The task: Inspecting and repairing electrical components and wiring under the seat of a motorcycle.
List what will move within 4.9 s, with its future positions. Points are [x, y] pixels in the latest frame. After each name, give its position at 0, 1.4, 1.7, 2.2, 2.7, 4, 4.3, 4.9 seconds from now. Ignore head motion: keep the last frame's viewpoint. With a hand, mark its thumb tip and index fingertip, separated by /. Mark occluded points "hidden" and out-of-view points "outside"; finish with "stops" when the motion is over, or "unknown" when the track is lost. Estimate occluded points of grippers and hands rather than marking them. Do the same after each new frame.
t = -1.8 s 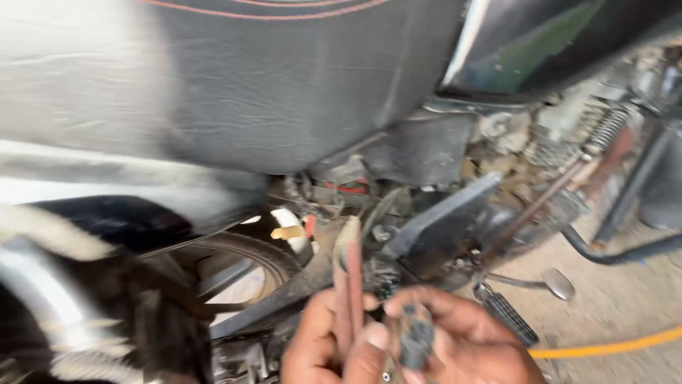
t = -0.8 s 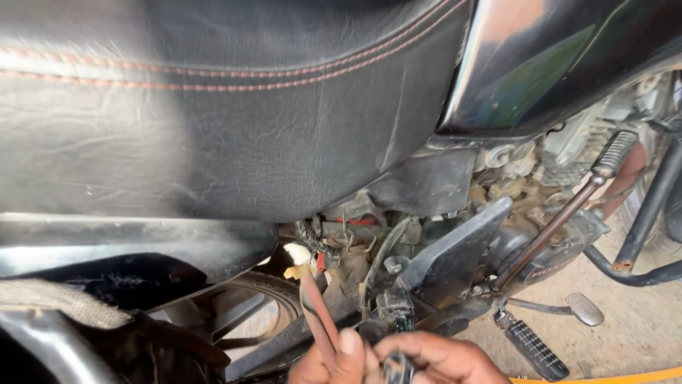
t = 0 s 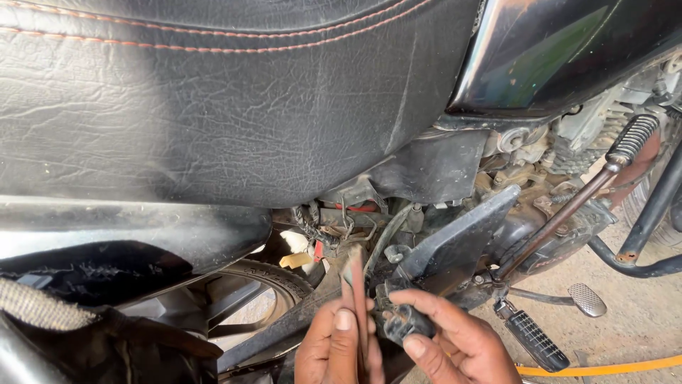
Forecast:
rolled reddish sandpaper strip: [356, 299] [342, 289] [363, 304] [375, 297] [373, 304] [385, 300] [354, 296] [372, 299]
small black relay: [405, 323] [397, 332] [411, 310] [410, 312] [411, 309] [419, 312] [402, 323] [410, 307]
left hand: [341, 313]/[359, 300] [360, 302]/[364, 305] [365, 308]/[380, 297] [384, 310]/[393, 322] [371, 308]/[394, 310] [394, 316]/[406, 312] [360, 304]/[380, 306] [369, 308]/[394, 300]
right hand: [412, 339]/[395, 300] [402, 332]/[400, 301] [419, 316]/[411, 278] [407, 329]/[408, 304] [420, 320]/[421, 301] [420, 335]/[422, 312] [406, 348]/[417, 329] [423, 322]/[426, 298]

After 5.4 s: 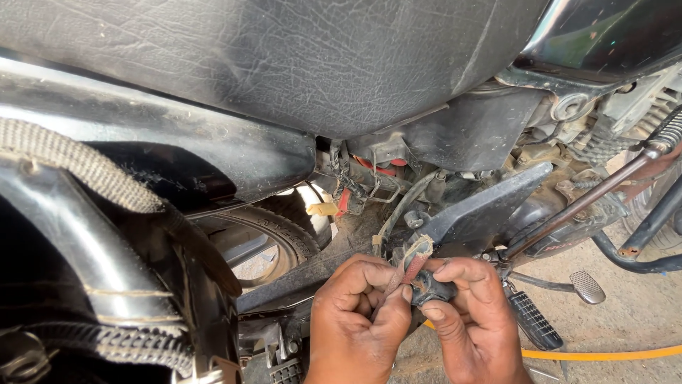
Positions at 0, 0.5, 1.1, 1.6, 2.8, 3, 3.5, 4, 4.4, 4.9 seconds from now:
rolled reddish sandpaper strip: [404, 273] [406, 271] [375, 260] [403, 265] [367, 265] [364, 267] [370, 273] [377, 278] [368, 279] [380, 282]
small black relay: [432, 288] [431, 286] [422, 279] [431, 265] [431, 271] [423, 279] [426, 277] [434, 286] stops
left hand: [405, 291]/[400, 290] [406, 287]/[403, 286] [368, 263]/[372, 252] [397, 288]/[399, 261] [394, 275]/[407, 271] [400, 273]/[404, 272] [405, 279]/[408, 287] [410, 284]/[413, 292] [403, 283]/[413, 283] [412, 280]/[416, 284]
right hand: [431, 305]/[438, 273] [429, 302]/[439, 273] [435, 296]/[430, 267] [431, 281]/[419, 249] [423, 288]/[435, 275] [417, 300]/[429, 271] [416, 293]/[426, 256] [423, 299]/[433, 268] [429, 296]/[436, 262] [422, 294]/[432, 261]

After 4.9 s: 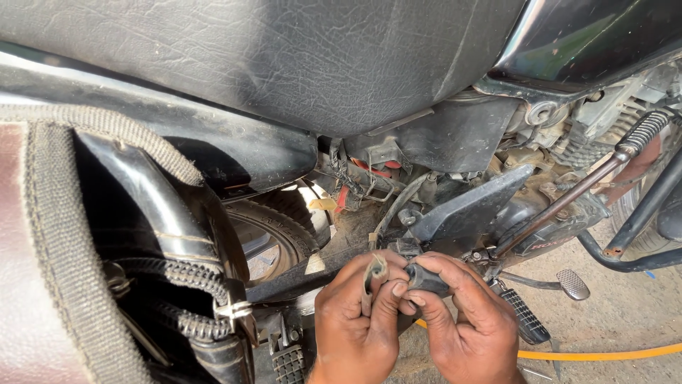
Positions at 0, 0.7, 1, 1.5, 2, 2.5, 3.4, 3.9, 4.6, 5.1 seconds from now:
rolled reddish sandpaper strip: [372, 281] [346, 254] [370, 262] [395, 257] [404, 254] [391, 254] [410, 260] [420, 257] [428, 247] [368, 247]
small black relay: [426, 281] [418, 266] [412, 265] [418, 266] [427, 263] [424, 260] [433, 270] [450, 254] [462, 245] [476, 340]
left hand: [404, 278]/[409, 282] [373, 259]/[357, 223] [372, 263]/[383, 232] [392, 269]/[399, 231] [404, 273]/[400, 252] [388, 264]/[387, 229] [405, 276]/[406, 250] [403, 282]/[412, 246] [406, 276]/[415, 244] [372, 263]/[363, 234]
right hand: [417, 292]/[426, 259] [422, 280]/[411, 251] [424, 273]/[405, 249] [434, 263]/[405, 246] [437, 259]/[406, 247] [424, 280]/[409, 243] [424, 282]/[430, 245] [427, 270]/[427, 237] [441, 266]/[438, 232] [499, 327]/[450, 279]

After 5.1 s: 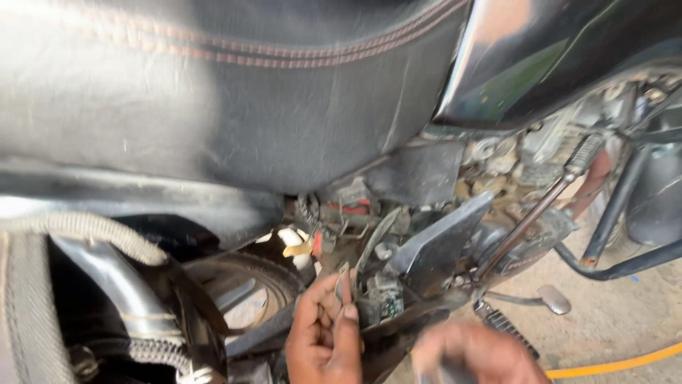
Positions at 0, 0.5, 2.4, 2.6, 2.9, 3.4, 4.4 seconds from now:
small black relay: [453, 373] [476, 319] hidden hidden [442, 184] [472, 239] [444, 232]
yellowish plastic wire connector: [297, 250] [297, 250] hidden hidden [389, 232] [424, 214] [426, 231]
left hand: [350, 306]/[338, 277] [353, 304]/[358, 303] unknown
right hand: [470, 358]/[423, 313] [502, 332]/[459, 300] unknown

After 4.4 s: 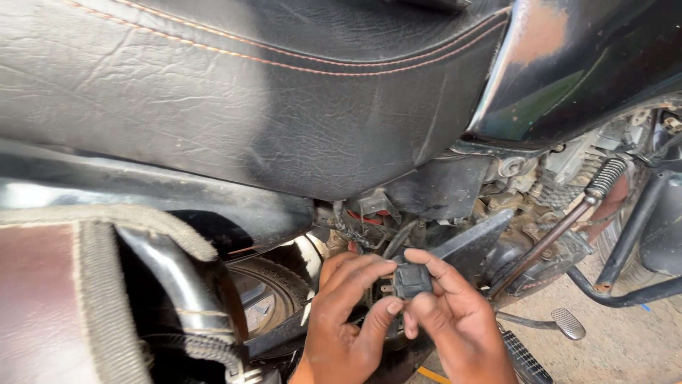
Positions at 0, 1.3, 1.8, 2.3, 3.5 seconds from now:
left hand: [403, 303]/[392, 266] [284, 262]/[278, 248] unknown
right hand: [419, 294]/[409, 256] [281, 199]/[272, 185] [290, 185]/[279, 166] [277, 183]/[268, 168] [271, 215]/[273, 174]

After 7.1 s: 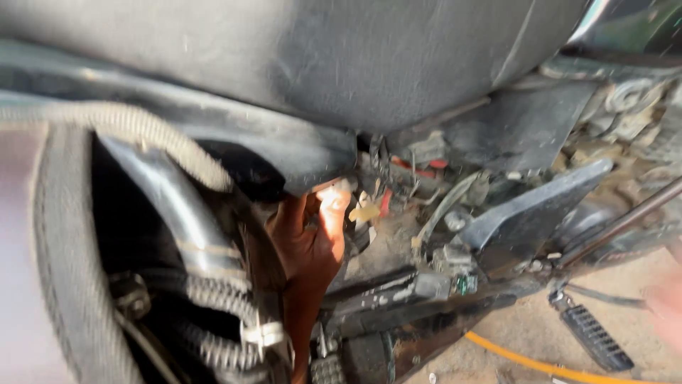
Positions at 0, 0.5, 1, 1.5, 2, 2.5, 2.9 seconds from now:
yellowish plastic wire connector: [364, 213] [364, 213] [364, 213] [362, 215] [350, 212] [346, 202] [331, 208]
left hand: [339, 197]/[324, 173] [338, 194]/[321, 170] [341, 201]/[323, 176] [328, 209]/[321, 193] [327, 213]/[321, 206] [322, 213]/[322, 192] [318, 213]/[322, 200]

